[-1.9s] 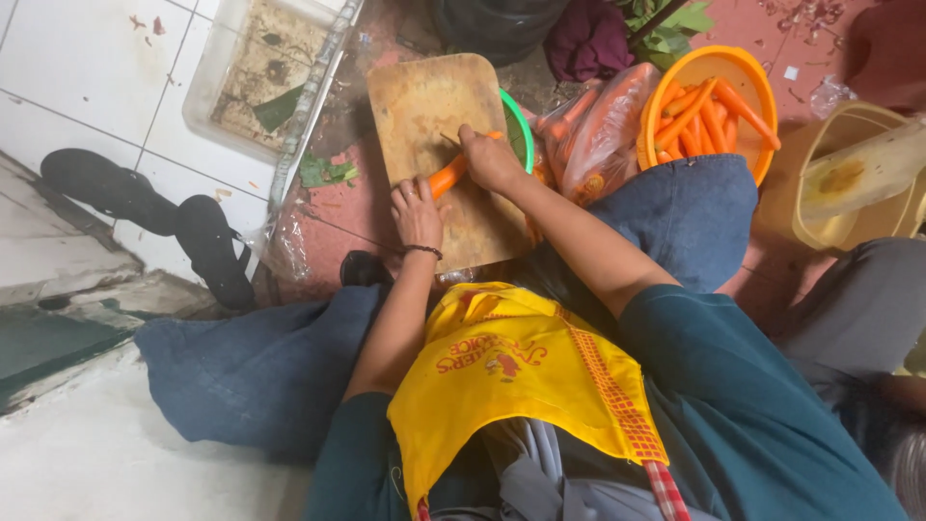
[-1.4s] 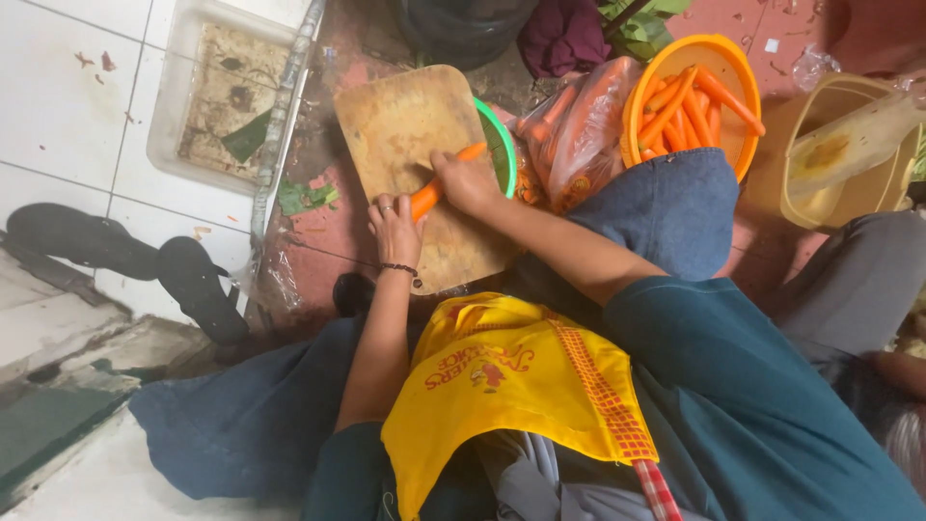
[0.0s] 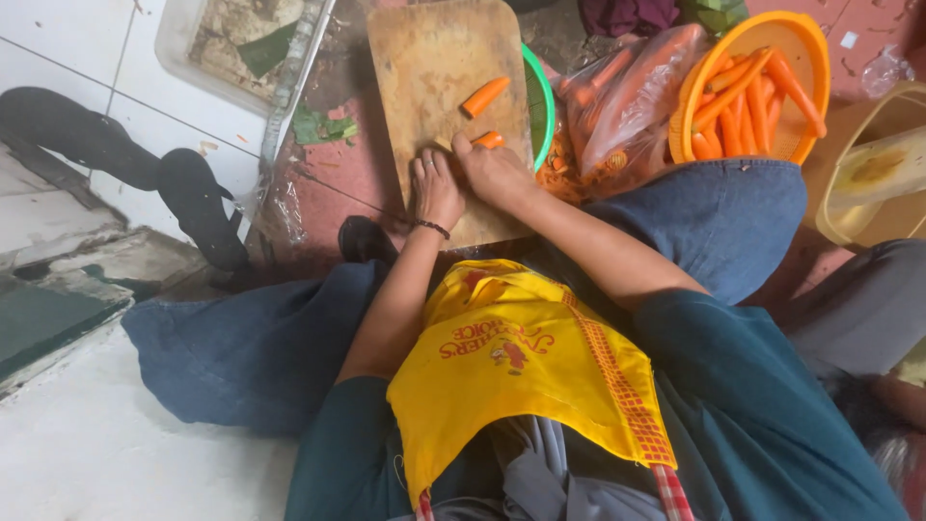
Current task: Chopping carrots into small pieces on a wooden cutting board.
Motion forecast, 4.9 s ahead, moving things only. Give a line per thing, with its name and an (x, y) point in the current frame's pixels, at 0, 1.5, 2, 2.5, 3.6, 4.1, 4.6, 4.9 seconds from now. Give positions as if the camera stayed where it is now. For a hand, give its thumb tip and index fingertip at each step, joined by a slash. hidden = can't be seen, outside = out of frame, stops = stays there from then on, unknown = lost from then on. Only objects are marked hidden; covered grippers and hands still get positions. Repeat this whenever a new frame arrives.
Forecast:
crinkle cutter with wooden handle: (449, 148) (477, 124) (473, 115) (471, 123) (493, 118) (479, 133) (476, 125) (468, 129)
peeled carrot, thick part: hidden (459, 136) (462, 138) (464, 136) (478, 145) (478, 149) (477, 146) (475, 141)
left hand: (452, 185)/(441, 153) (466, 137)/(456, 132) (464, 139)/(458, 131) (463, 136)/(456, 125) (476, 147)/(466, 138) (474, 143)/(468, 141) (469, 139)/(465, 137) (466, 138)/(463, 135)
right hand: (468, 163)/(469, 150) (483, 144)/(491, 122) (483, 142)/(483, 102) (478, 150)/(472, 110) (498, 135)/(503, 100) (493, 151)/(486, 121) (494, 145)/(481, 104) (493, 146)/(479, 108)

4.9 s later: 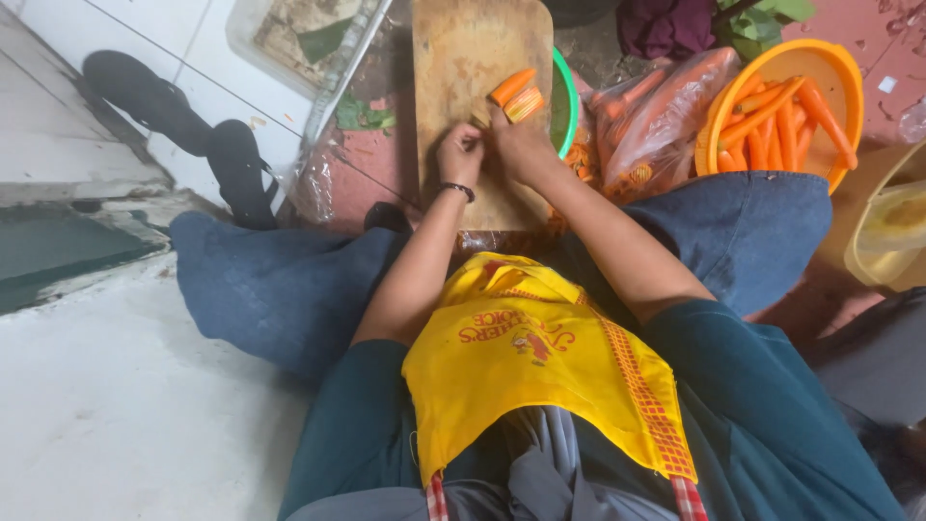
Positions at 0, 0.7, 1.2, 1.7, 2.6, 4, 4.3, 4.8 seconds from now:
crinkle cutter with wooden handle: (485, 123) (492, 121) (501, 122) (506, 112) (497, 119) (497, 121) (493, 134) (517, 119)
left hand: (484, 136)/(480, 133) (494, 134)/(481, 121) (500, 137)/(489, 119) (463, 147)/(455, 122) (490, 156)/(486, 134) (487, 147)/(484, 136) (482, 148)/(482, 138) (476, 148)/(489, 127)
right hand: (507, 142)/(497, 103) (503, 151)/(502, 120) (503, 146)/(508, 126) (511, 130)/(524, 85) (505, 135)/(514, 125) (502, 134)/(511, 126) (503, 140)/(505, 133) (518, 127)/(531, 112)

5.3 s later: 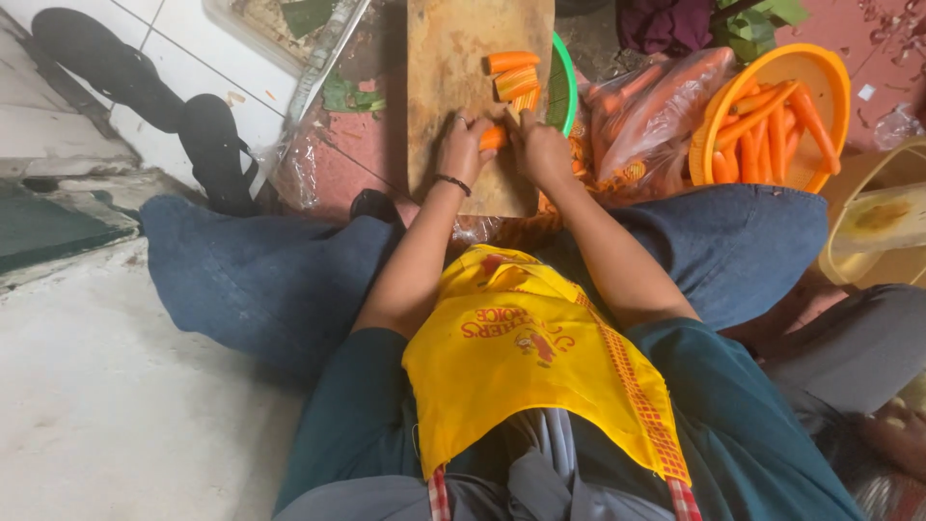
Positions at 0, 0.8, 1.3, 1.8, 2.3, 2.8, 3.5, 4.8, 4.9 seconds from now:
wooden cutting board: (479, 93) (479, 93) (479, 93) (479, 93) (479, 93) (479, 93) (479, 93) (464, 110) (463, 109)
crinkle cutter with wooden handle: (514, 120) (514, 116) (511, 118) (510, 115) (504, 107) (497, 110) (490, 106) (492, 151) (487, 150)
peeled carrot, thick part: (492, 137) (495, 141) (497, 143) (496, 144) (493, 134) hidden hidden (528, 129) (528, 129)
left hand: (489, 152)/(489, 124) (491, 153)/(499, 129) (491, 155)/(497, 135) (491, 152)/(494, 133) (486, 142)/(489, 127) (478, 131)/(484, 123) (463, 127)/(465, 115) (490, 86)/(497, 63) (471, 80)/(473, 56)
right hand: (516, 136)/(525, 127) (517, 124)/(527, 114) (514, 128)/(524, 119) (511, 127)/(522, 118) (507, 124)/(516, 112) (500, 117)/(509, 107) (491, 124)/(500, 110) (502, 162)/(503, 152) (495, 165)/(496, 152)

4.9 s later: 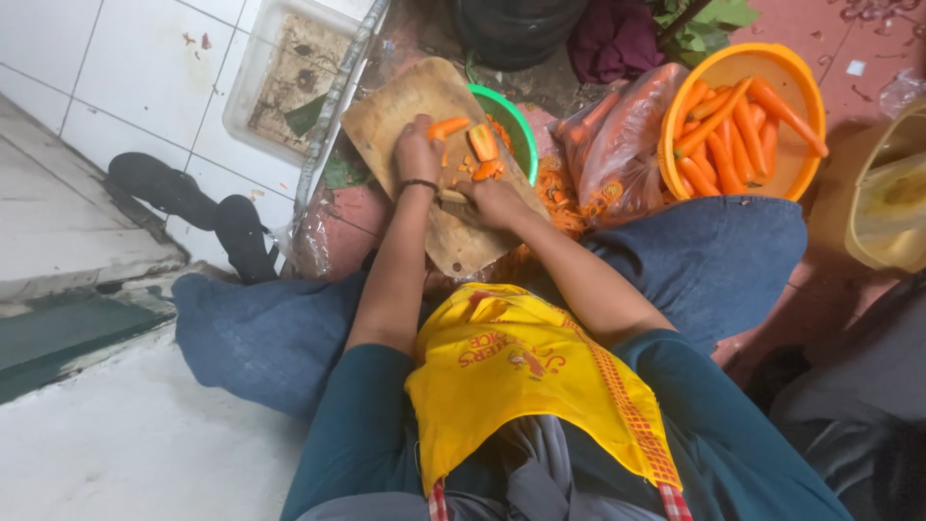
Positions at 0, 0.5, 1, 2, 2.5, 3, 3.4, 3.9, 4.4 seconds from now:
crinkle cutter with wooden handle: (454, 195) (460, 156) (451, 160) (447, 158) (445, 165) (445, 167) (446, 159) (452, 185) (499, 170)
peeled carrot, thick part: (488, 169) (447, 187) (446, 181) (440, 178) hidden hidden hidden hidden (450, 189)
left hand: (433, 140)/(428, 120) (450, 187)/(439, 173) (449, 191)/(446, 170) (447, 183)/(442, 171) (446, 181)/(443, 174) (443, 177)/(443, 171) (444, 179)/(441, 173) (447, 185)/(445, 176) (447, 187)/(462, 176)
right hand: (464, 207)/(463, 195) (464, 168)/(473, 155) (460, 175)/(462, 162) (453, 166)/(459, 153) (450, 174)/(457, 164) (454, 176)/(458, 168) (454, 170)/(460, 157) (456, 187)/(461, 177) (496, 165)/(508, 142)

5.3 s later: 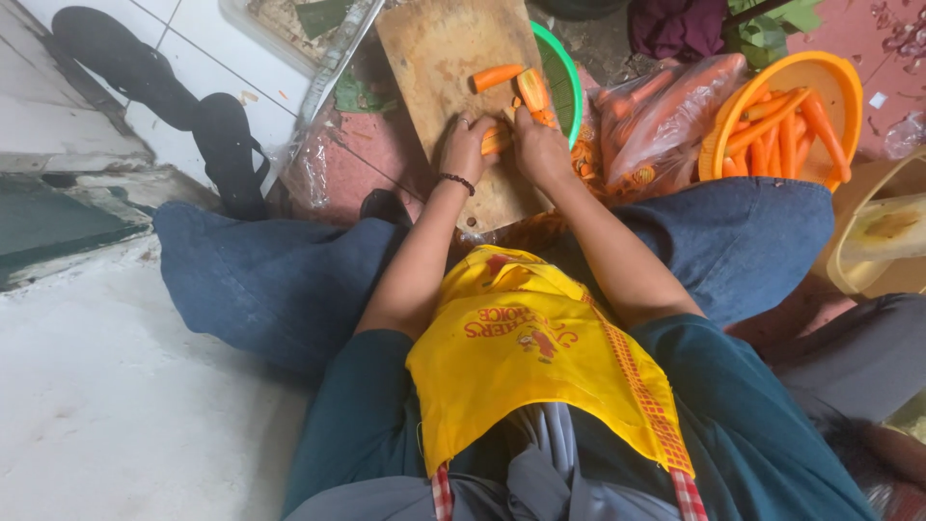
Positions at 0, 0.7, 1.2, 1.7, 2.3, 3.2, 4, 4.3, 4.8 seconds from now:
crinkle cutter with wooden handle: (512, 119) (504, 126) (500, 125) (495, 126) (491, 125) (481, 134) (478, 132) (487, 132) (517, 121)
peeled carrot, thick part: (493, 140) (492, 144) (494, 144) (489, 147) (485, 146) (529, 127) (529, 127) (529, 127) (499, 133)
left hand: (494, 159)/(495, 123) (489, 160)/(489, 128) (477, 150)/(484, 126) (476, 159)/(481, 132) (474, 149)/(477, 132) (466, 150)/(470, 139) (466, 145)/(469, 139) (466, 146)/(469, 138) (476, 124)/(478, 108)
right hand: (518, 133)/(526, 122) (515, 143)/(516, 125) (509, 143)/(511, 128) (498, 147)/(512, 129) (498, 140)/(508, 128) (490, 148)/(496, 138) (486, 156)/(489, 145) (489, 145)/(501, 136) (515, 138)/(532, 127)

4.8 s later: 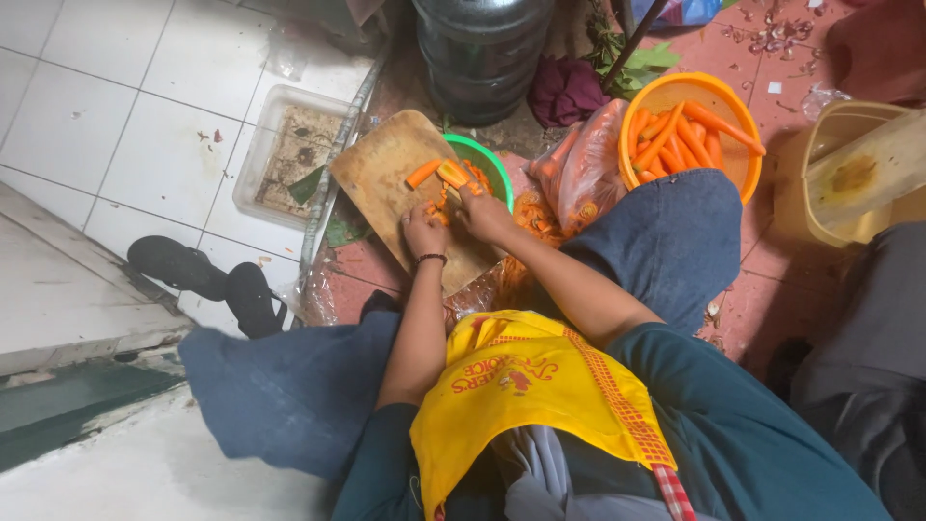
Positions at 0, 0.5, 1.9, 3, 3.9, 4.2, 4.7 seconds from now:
crinkle cutter with wooden handle: (453, 198) (458, 216) (498, 178) (484, 199) (501, 172) (502, 172) (494, 173)
tapered carrot tip: (422, 174) (422, 174) (422, 174) (422, 174) (402, 174) (400, 174) (400, 151)
left hand: (432, 216)/(428, 204) (436, 201)/(438, 196) (399, 230)/(379, 236) (384, 237)/(362, 236) (442, 184)/(452, 168) (436, 177)/(441, 162) (408, 200)/(398, 197)
right hand: (456, 211)/(467, 199) (454, 208)/(455, 194) (502, 173)/(502, 172) (491, 187)/(488, 192) (505, 166)/(505, 164) (505, 166)/(506, 167) (497, 167)/(506, 165)

